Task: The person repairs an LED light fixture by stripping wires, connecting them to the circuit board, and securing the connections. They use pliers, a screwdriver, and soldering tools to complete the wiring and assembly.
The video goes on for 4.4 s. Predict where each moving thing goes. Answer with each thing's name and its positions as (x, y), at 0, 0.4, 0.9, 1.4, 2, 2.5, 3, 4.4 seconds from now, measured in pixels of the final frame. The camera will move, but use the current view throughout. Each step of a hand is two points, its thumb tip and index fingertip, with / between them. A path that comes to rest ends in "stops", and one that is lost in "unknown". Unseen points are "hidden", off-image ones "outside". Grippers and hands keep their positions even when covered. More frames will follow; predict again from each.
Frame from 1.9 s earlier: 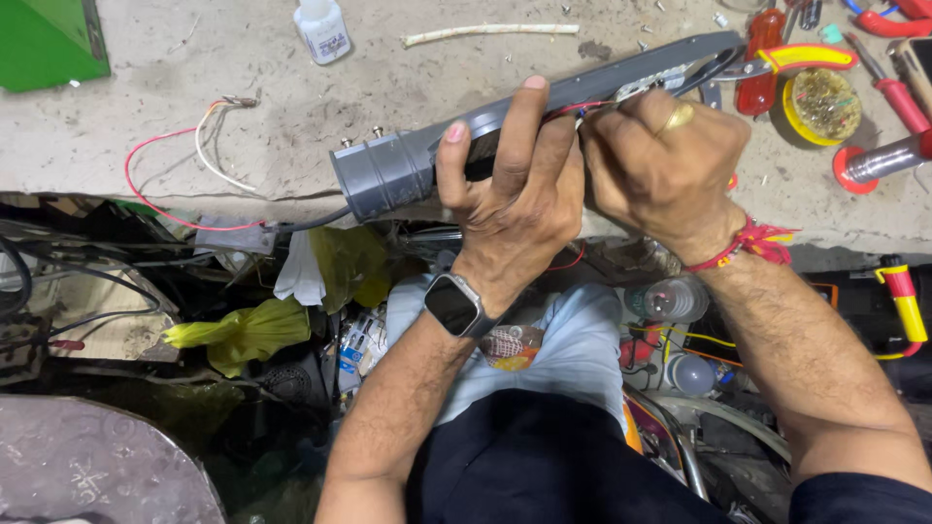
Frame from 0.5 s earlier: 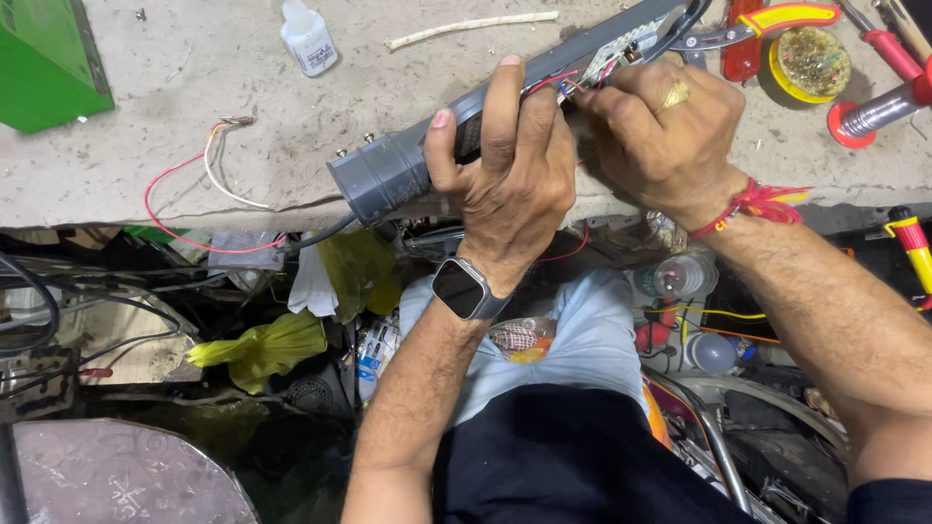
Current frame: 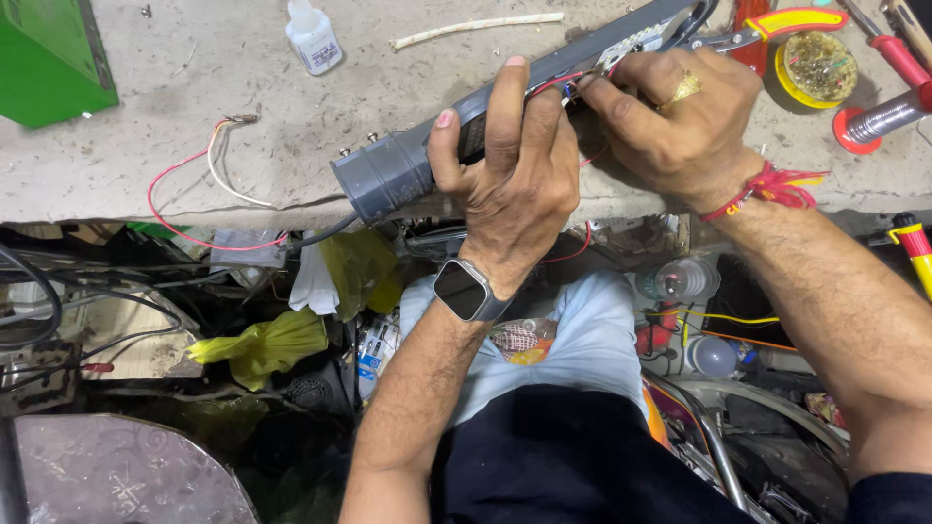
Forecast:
grey LED street light fixture: (532, 99) (533, 95) (530, 97) (537, 102) (532, 91) (527, 92) (527, 79) (552, 66)
red solder wire spool: (894, 114) (894, 114) (894, 114) (894, 114) (894, 114) (894, 114) outside (531, 204)
left hand: (548, 121)/(549, 123) (552, 120)/(553, 127) (551, 118)/(554, 122) (556, 111)/(558, 113) (555, 107)/(555, 106) (554, 107)/(553, 106) (544, 124)/(552, 106) (580, 198)/(558, 163)
right hand: (602, 104)/(588, 86) (608, 117)/(583, 96) (590, 112)/(591, 92) (588, 92)/(601, 111) (595, 106)/(594, 85) (586, 96)/(597, 84) (858, 100)/outside (607, 183)/(641, 140)

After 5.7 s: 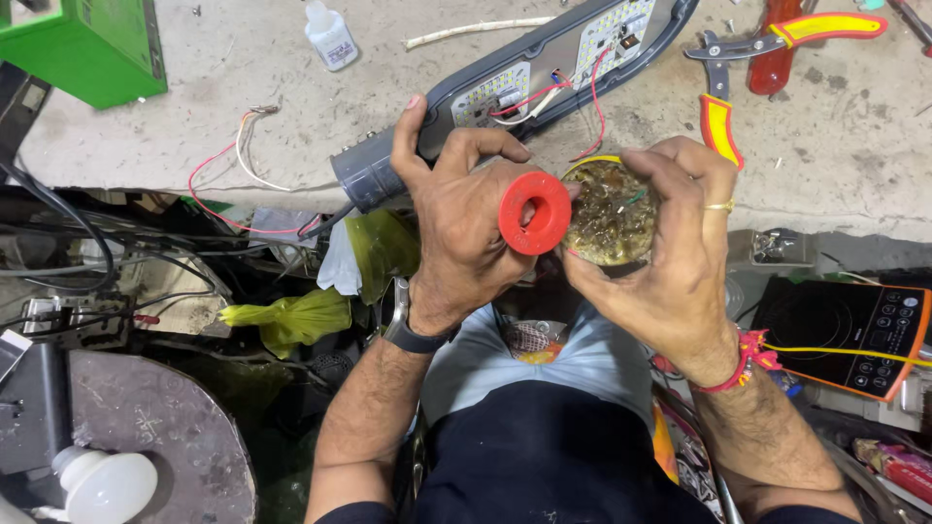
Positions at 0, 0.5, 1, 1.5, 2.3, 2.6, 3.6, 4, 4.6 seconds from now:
grey LED street light fixture: (521, 90) (528, 84) (522, 87) (526, 101) (522, 110) (521, 109) (529, 122) (525, 134) (524, 135)
red solder wire spool: (532, 215) (521, 201) (543, 183) (520, 184) (527, 185) (525, 187) (537, 192) (538, 207) (540, 205)
yellow flux tin: (609, 213) (891, 124) (883, 120) stops
red and yellow soldering iron: outside outside outside outside outside outside (927, 272) (910, 270) (779, 167)
left hand: (572, 202)/(552, 189) (555, 187)/(524, 172) (543, 156)/(514, 161) (544, 155)/(521, 163) (559, 161)/(531, 162) (563, 158)/(537, 159) (565, 159)/(538, 171) (559, 172)/(538, 188) (555, 172)/(533, 199)
right hand: (571, 245)/(640, 154) (849, 114)/outside (662, 33)/(668, 5) (601, 130)/(659, 39) (588, 98)/(628, 55) (693, 167)/(757, 119) outside outside (880, 181)/(848, 196)

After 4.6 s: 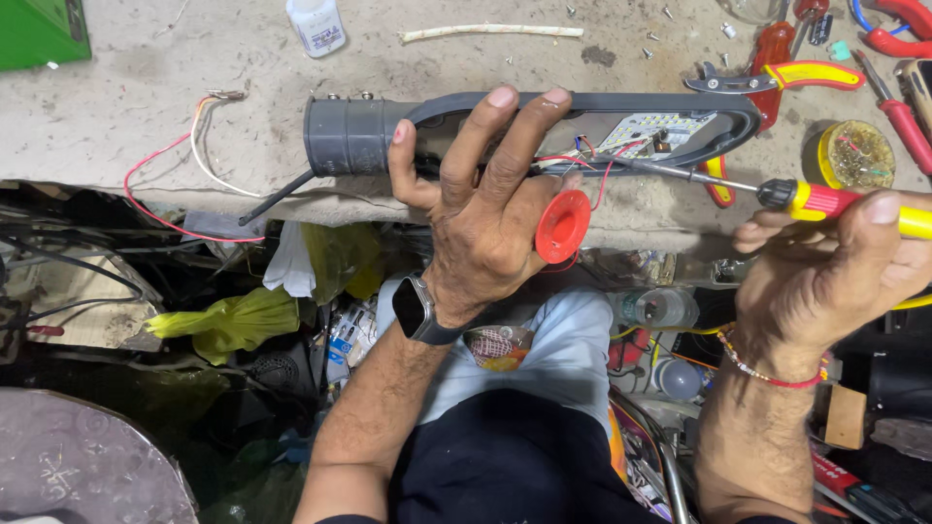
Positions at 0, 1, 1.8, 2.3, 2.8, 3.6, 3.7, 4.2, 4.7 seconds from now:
grey LED street light fixture: (536, 134) (535, 133) (536, 136) (539, 140) (540, 141) (560, 134) (560, 131) (576, 104) (585, 136)
red solder wire spool: (561, 223) (565, 225) (568, 227) (570, 232) (575, 230) (576, 244) (573, 242) (542, 229) (585, 253)
red and yellow soldering iron: (808, 199) (802, 196) (803, 196) (811, 200) (808, 197) (900, 300) (888, 315) outside outside
left hand: (570, 181)/(539, 206) (577, 183)/(545, 204) (577, 185)/(550, 199) (580, 189)/(559, 196) (577, 184)/(556, 203) (593, 205)/(564, 205) (590, 207)/(556, 206) (561, 204)/(516, 181) (619, 226)/(552, 223)
right hand: (884, 216)/(842, 223) (872, 208)/(825, 219) (875, 212)/(824, 221) (882, 212)/(832, 224) (876, 210)/(832, 221) outside/(891, 310) outside/(919, 338) outside (830, 318)/(798, 309)

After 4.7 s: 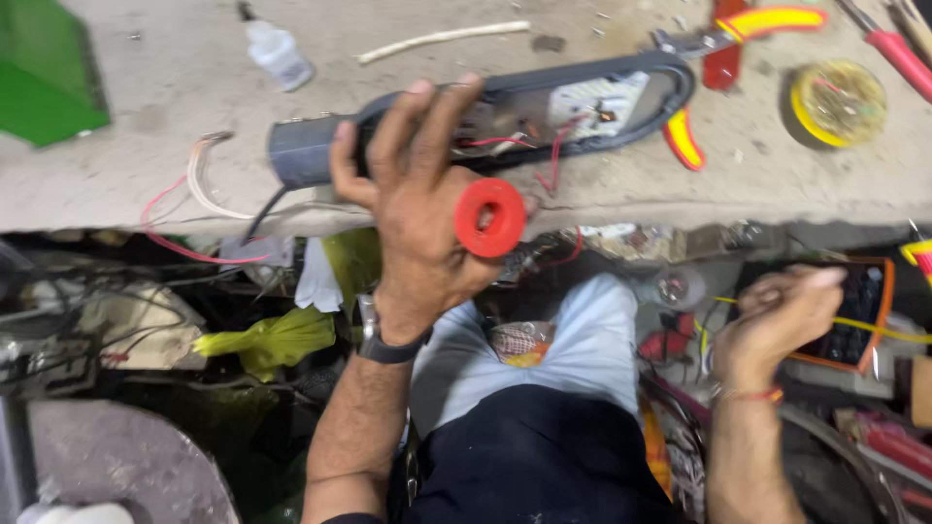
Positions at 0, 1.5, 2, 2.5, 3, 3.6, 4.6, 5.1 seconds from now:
grey LED street light fixture: (489, 125) (468, 121) (463, 115) (453, 115) (454, 110) stops
red solder wire spool: (488, 218) (794, 140) stops
left hand: (533, 197)/(484, 207) (506, 164)/(474, 127) (500, 146)/(476, 134) (483, 129)/(472, 126) (485, 128)/(477, 115) (486, 119)/(476, 113) (488, 120)/(485, 119) (491, 123)/(488, 116)
right hand: (820, 274)/(795, 274) (807, 149)/(823, 110) (752, 126)/(778, 101) (520, 120)/(520, 112) (519, 116)/(520, 106) (513, 105)/(521, 92) (499, 125)/(506, 112) (499, 122)/(504, 111)

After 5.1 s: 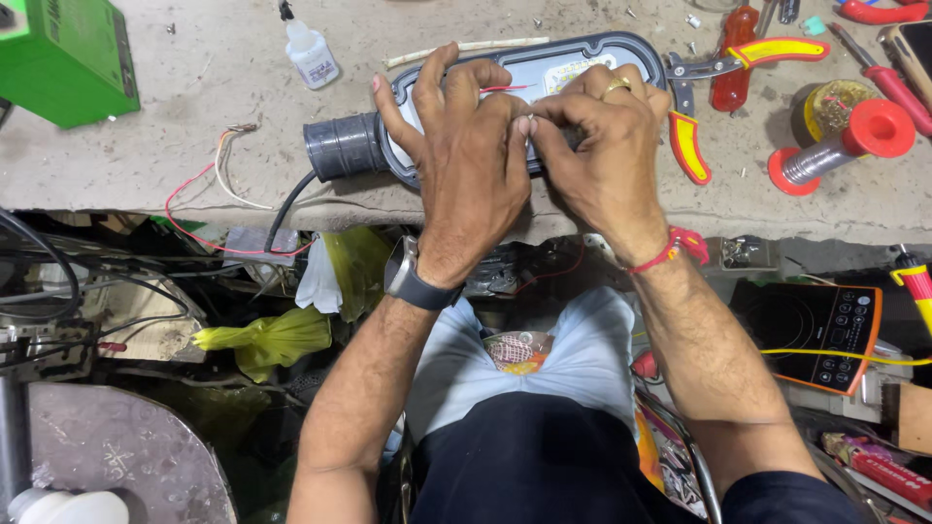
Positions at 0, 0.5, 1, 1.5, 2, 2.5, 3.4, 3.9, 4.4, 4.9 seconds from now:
grey LED street light fixture: (495, 114) (488, 115) (492, 113) (495, 112) (492, 112) (483, 105) (477, 104) (480, 103) (504, 129) (561, 184)
left hand: (524, 126)/(521, 120) (502, 134)/(495, 118) (511, 130)/(496, 122) (519, 120)/(509, 121) (512, 117)/(504, 114) (502, 115)/(500, 106) (500, 109)/(490, 106) (503, 115)/(495, 113) (520, 184)/(517, 168) (574, 229)/(573, 202)
right hand: (529, 126)/(536, 116) (533, 136)/(531, 116) (544, 122)/(547, 110) (540, 117)/(539, 111) (555, 108)/(544, 96) (532, 118)/(517, 100) (523, 114)/(513, 93) (548, 87)/(549, 61) (554, 156)/(549, 173) (601, 194)/(597, 207)

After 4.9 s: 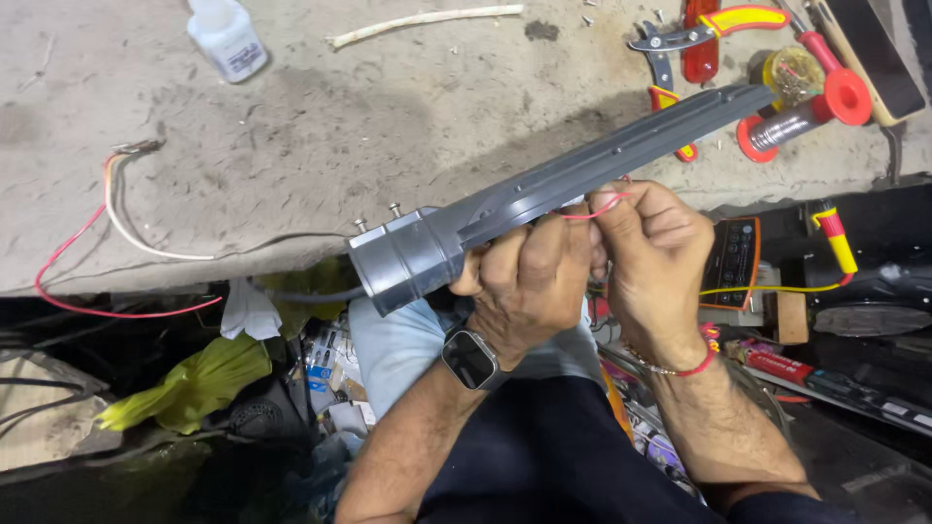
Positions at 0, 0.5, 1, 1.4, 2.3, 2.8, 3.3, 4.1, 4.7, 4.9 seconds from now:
grey LED street light fixture: (561, 182) (575, 188) (588, 172) (604, 172) (659, 156) (566, 297) (502, 309) (514, 306) (511, 302) (522, 297)
left hand: (581, 232)/(583, 206) (592, 226)/(596, 212) (594, 223)/(605, 209) (607, 226)/(621, 202) (642, 217)/(691, 113) (594, 418)/(526, 339) (529, 452)/(470, 367) (525, 434)/(485, 370) (523, 424)/(480, 366) (528, 424)/(491, 369)
right hand: (608, 192)/(599, 203) (628, 188)/(620, 209) (640, 196)/(620, 198) (645, 198)/(627, 201) (653, 179)/(641, 183) (580, 316)/(600, 307) (520, 357)/(522, 357) (530, 347)/(532, 334) (535, 345)/(541, 336) (534, 344)/(542, 340)

